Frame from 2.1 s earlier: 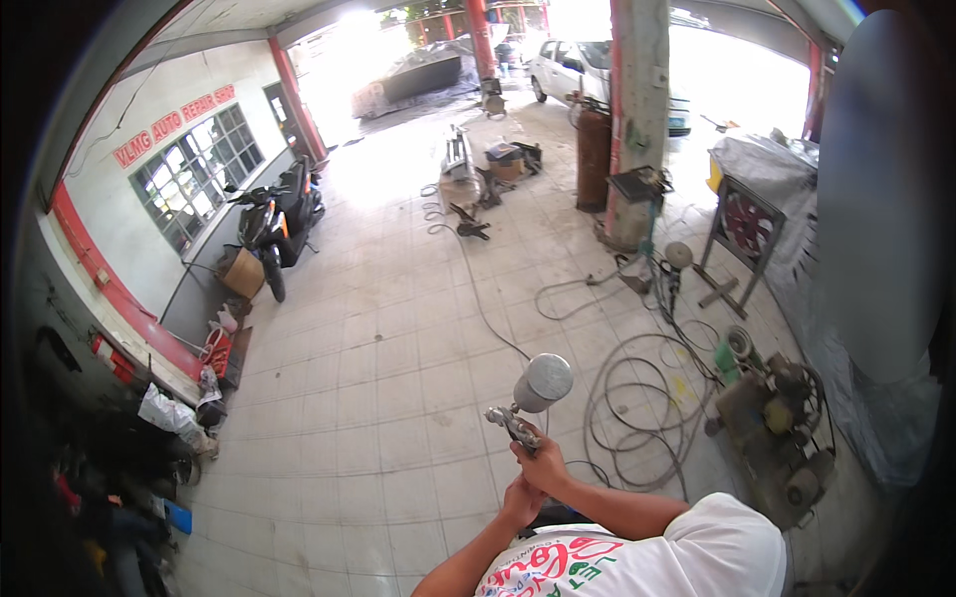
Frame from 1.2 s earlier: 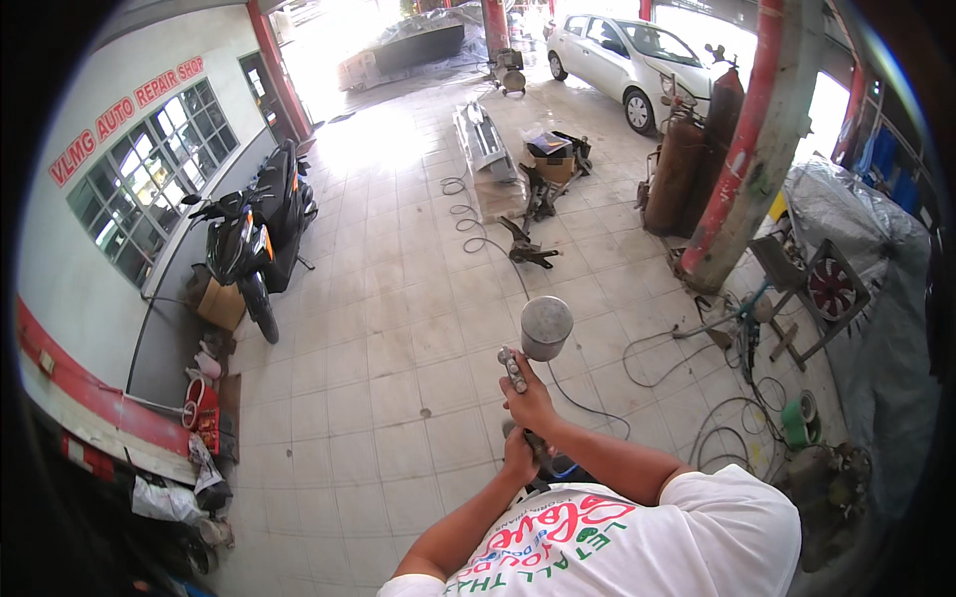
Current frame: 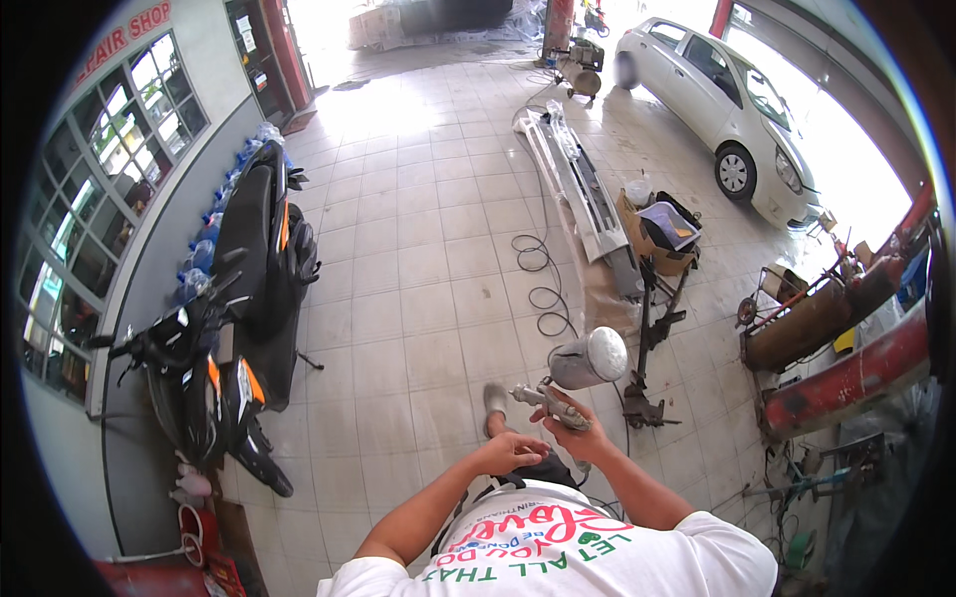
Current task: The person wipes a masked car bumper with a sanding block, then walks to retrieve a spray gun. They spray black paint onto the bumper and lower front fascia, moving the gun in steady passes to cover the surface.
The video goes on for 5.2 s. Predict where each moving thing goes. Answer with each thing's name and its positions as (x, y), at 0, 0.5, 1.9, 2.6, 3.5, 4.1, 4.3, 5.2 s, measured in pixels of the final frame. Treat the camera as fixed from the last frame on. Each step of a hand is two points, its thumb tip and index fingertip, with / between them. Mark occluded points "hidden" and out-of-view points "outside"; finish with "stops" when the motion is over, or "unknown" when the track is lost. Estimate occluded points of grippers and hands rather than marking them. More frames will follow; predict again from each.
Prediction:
silver spray gun with paint cup: (565, 391) (487, 194) (435, 54) (437, 39) (417, 27) (395, 21) (390, 23) (357, 22)
left hand: (539, 457)/(548, 447) (432, 216)/(440, 217) (372, 124)/(371, 129) (397, 75)/(395, 78) (374, 23)/(380, 26) (369, 50)/(372, 51) (366, 56)/(368, 56) (347, 2)/(346, 2)
right hand: (546, 421)/(544, 389) (478, 210)/(472, 196) (429, 58)/(433, 56) (431, 42)/(435, 40) (414, 29)/(416, 29) (394, 23)/(394, 22) (388, 25)/(388, 24) (357, 24)/(356, 24)

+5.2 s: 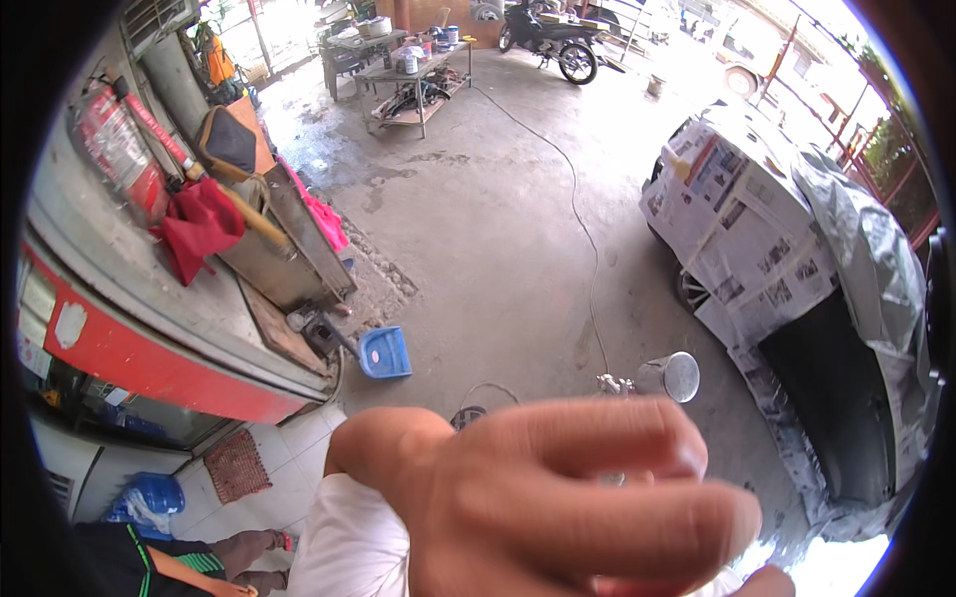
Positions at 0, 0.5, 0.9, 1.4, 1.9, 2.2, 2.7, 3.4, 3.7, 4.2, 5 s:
silver spray gun with paint cup: (642, 384) (619, 188) (618, 94) (609, 45) (621, 41) (630, 52) (641, 52) (678, 50) (691, 56) (702, 70) (726, 84)
blue air hose with round filter: hidden hidden (612, 146) (610, 112) (602, 66) (597, 76) (624, 76) (651, 76) (660, 76) (684, 71) (702, 90)
left hand: (694, 584)/(704, 578) (577, 181)/(585, 187) (613, 168)/(614, 179) (613, 104)/(614, 113) (607, 65)/(610, 61) (595, 74)/(598, 76) (622, 67)/(623, 70) (654, 68)/(651, 72) (666, 72)/(664, 80) (691, 71)/(689, 72) (703, 88)/(704, 92)
right hand: (610, 413)/(623, 389) (601, 192)/(609, 186) (606, 96)/(611, 92) (600, 46)/(604, 43) (613, 39)/(620, 40) (622, 46)/(630, 49) (635, 49)/(641, 51) (674, 47)/(679, 50) (688, 54)/(693, 57) (701, 67)/(705, 71) (725, 83)/(728, 84)

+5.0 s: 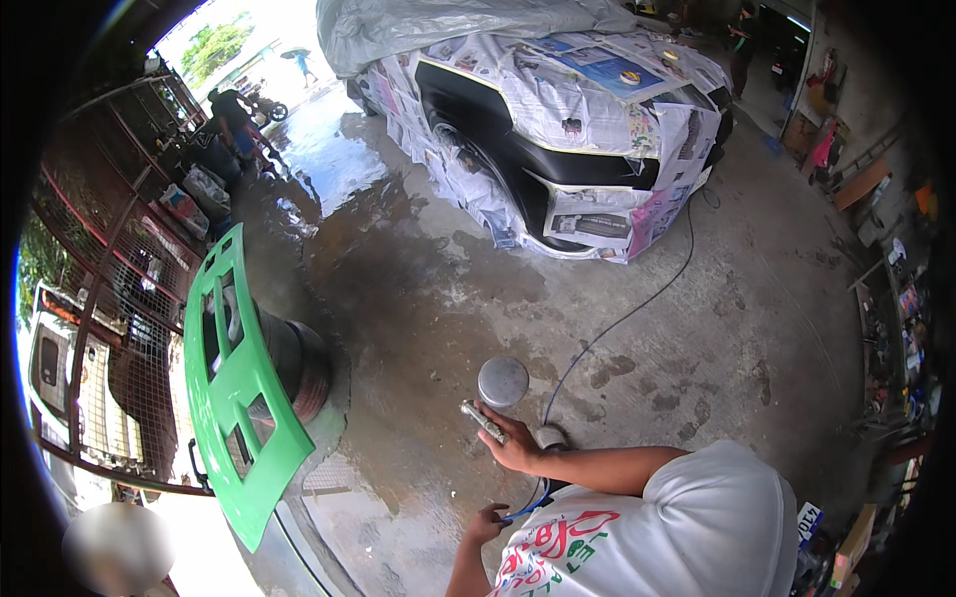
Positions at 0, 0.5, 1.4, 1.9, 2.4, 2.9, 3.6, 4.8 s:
silver spray gun with paint cup: (490, 410) (429, 293) (358, 191) (363, 164) (381, 156) (430, 165) (430, 171) (423, 163)
blue air hose with round filter: (521, 512) (441, 413) (324, 252) (395, 168) (388, 175) (389, 204) (398, 191) (401, 197)
left hand: (507, 525)/(507, 512) (429, 386)/(428, 389) (345, 232)/(350, 232) (346, 196)/(350, 196) (358, 173)/(359, 178) (372, 203)/(375, 206) (413, 190)/(417, 194) (400, 187)/(402, 188)
right hand: (481, 432)/(478, 402) (418, 307)/(422, 289) (344, 197)/(353, 192) (351, 167)/(362, 164) (374, 152)/(385, 153) (425, 160)/(433, 166) (427, 167)/(436, 170) (418, 160)/(426, 161)

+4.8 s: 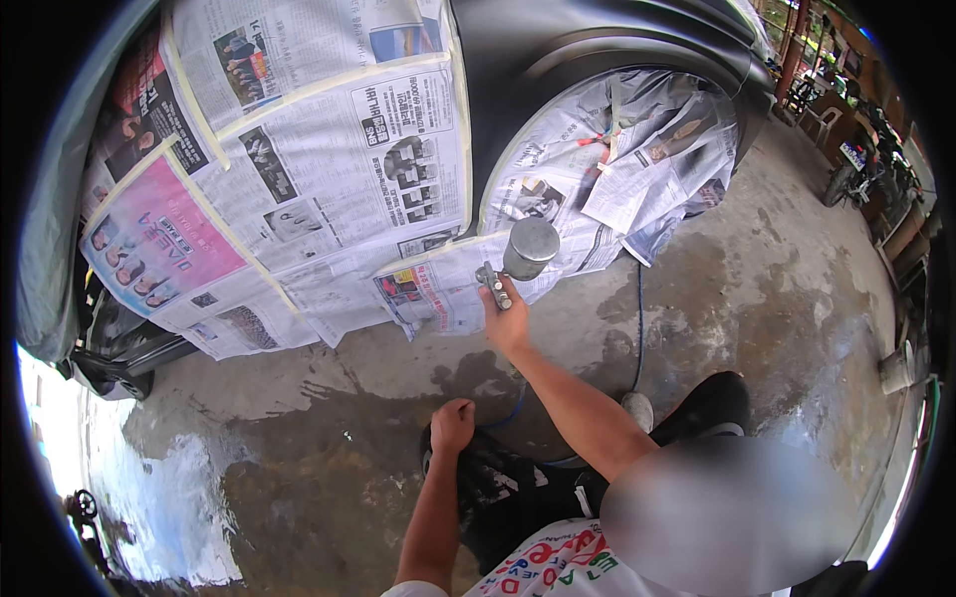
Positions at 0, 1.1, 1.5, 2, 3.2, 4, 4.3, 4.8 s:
silver spray gun with paint cup: (506, 276) (552, 231) (551, 219) (569, 188) (739, 133) (796, 144) (773, 116) (668, 101)
blue air hose with round filter: (512, 412) (535, 399) (536, 396) (537, 389) (632, 357) (714, 323) (713, 336) (688, 360)
left hand: (470, 405)/(470, 403) (485, 394)/(483, 393) (490, 395)/(488, 394) (482, 409)/(490, 397) (576, 426)/(580, 422) (643, 447)/(645, 389) (632, 450)/(642, 404) (621, 476)/(637, 435)
right hand: (482, 289)/(498, 270) (522, 243)/(539, 222) (518, 232)/(536, 210) (534, 203)/(547, 183) (707, 129)/(708, 132) (776, 128)/(775, 143) (753, 107)/(752, 124) (634, 104)/(631, 114)

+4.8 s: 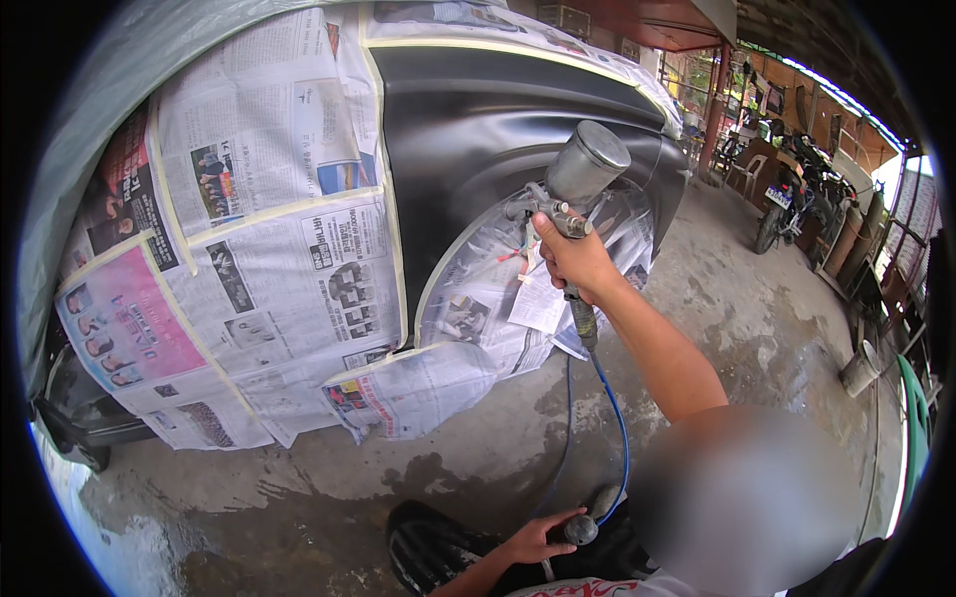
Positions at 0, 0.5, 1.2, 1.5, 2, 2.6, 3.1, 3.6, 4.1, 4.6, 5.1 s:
silver spray gun with paint cup: (566, 207) (623, 169) (705, 184) (714, 184) (634, 151) (538, 147) (678, 157) (719, 163) (688, 140) (607, 134) (569, 127)
blue air hose with round filter: (621, 433) (632, 417) (672, 371) (677, 356) (630, 381) (575, 417) (660, 360) (684, 336) (671, 348) (636, 367) (607, 377)
left hand: (574, 547)/(583, 508) (576, 531)/(579, 495) (608, 463)/(608, 438) (625, 388)/(624, 367) (618, 230)/(616, 228) (530, 237)/(549, 241) (589, 403)/(590, 428) (624, 430)/(616, 442) (612, 449)/(606, 461) (572, 493)/(571, 499) (559, 502)/(559, 498)
right hand: (535, 216)/(535, 224) (595, 174)/(606, 200) (684, 180)/(685, 194) (694, 176)/(697, 189) (614, 143)/(612, 167) (514, 141)/(516, 169) (658, 149)/(655, 167) (705, 157)/(703, 172) (672, 134)/(671, 152) (583, 129)/(584, 154) (547, 128)/(548, 152)

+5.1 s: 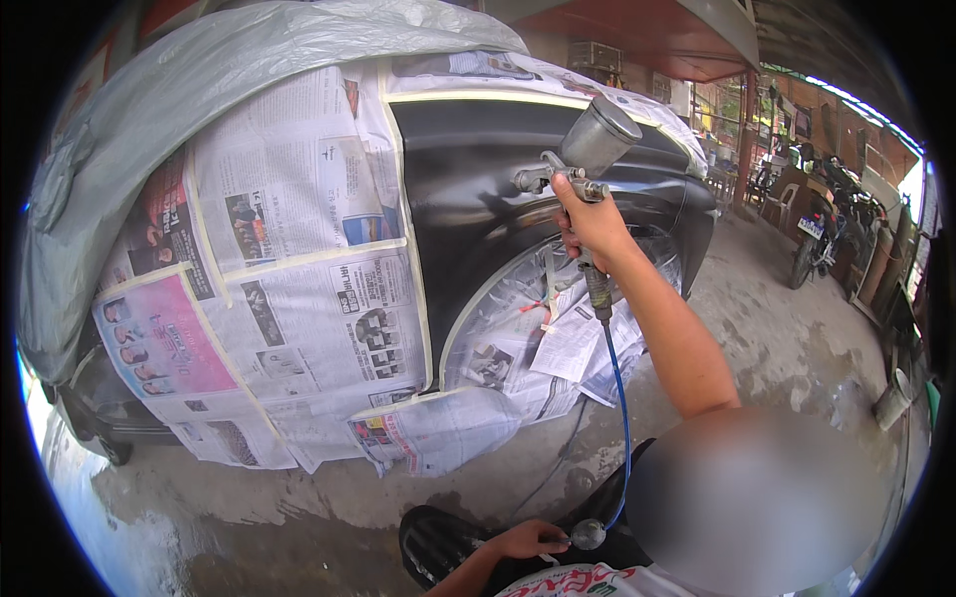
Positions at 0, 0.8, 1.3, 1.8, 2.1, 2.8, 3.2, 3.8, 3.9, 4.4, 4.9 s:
silver spray gun with paint cup: (577, 175) (736, 187) (712, 162) (581, 144) (469, 153) (662, 136) (715, 148) (696, 126) (685, 118) (558, 73) (526, 67)
blue air hose with round filter: (626, 425) (683, 407) (675, 417) (530, 496) (440, 533) (633, 420) (706, 356) (685, 357) (677, 355) (548, 446) (530, 437)
left hand: (566, 548)/(568, 543) (583, 518)/(562, 522) (554, 568)/(528, 581) outside outside (366, 560)/(355, 559) (512, 491)/(498, 491) (487, 502)/(465, 500) (456, 509)/(439, 509) (297, 570)/(317, 574) (298, 569)/(327, 574)
right hand: (554, 177)/(558, 200) (719, 180)/(717, 193) (694, 153)/(694, 165) (546, 136)/(558, 149) (425, 146)/(445, 162) (639, 128)/(641, 147) (699, 140)/(701, 156) (678, 118)/(676, 131) (663, 110)/(661, 126) (525, 69)/(524, 88) (496, 63)/(495, 83)

